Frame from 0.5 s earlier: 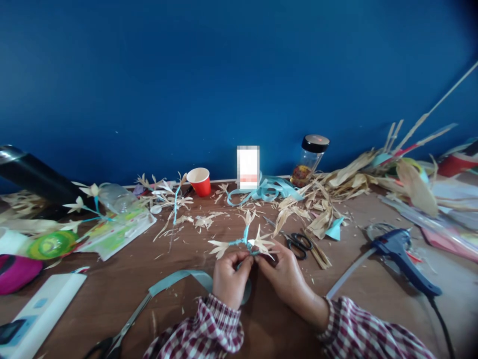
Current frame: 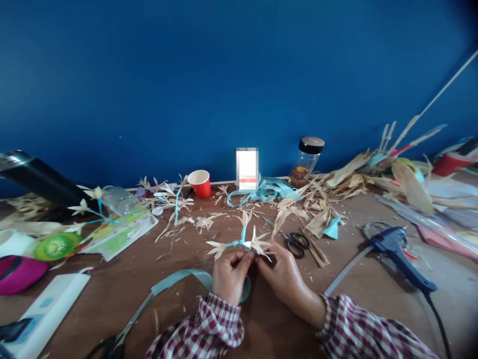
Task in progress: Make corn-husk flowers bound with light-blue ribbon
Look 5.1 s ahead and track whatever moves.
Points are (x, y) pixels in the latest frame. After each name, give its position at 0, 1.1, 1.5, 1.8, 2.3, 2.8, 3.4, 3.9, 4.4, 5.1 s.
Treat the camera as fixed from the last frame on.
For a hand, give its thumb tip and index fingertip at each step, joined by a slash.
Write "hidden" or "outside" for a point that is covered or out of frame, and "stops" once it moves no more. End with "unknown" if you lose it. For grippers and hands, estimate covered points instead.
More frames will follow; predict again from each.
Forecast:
left hand: (253, 250)/(253, 263) (253, 252)/(253, 251) (250, 250)/(252, 252) (252, 250)/(252, 254) (251, 250)/(251, 246) (248, 251)/(248, 251) (250, 254)/(255, 251) (254, 254)/(255, 255) (258, 257)/(257, 256) (257, 258)/(255, 260)
right hand: (259, 257)/(254, 255) (260, 251)/(259, 250) (258, 251)/(257, 251) (257, 254)/(254, 252) (257, 250)/(259, 249) (256, 255)/(259, 258) (259, 251)/(260, 246) (260, 255)/(259, 252) stops

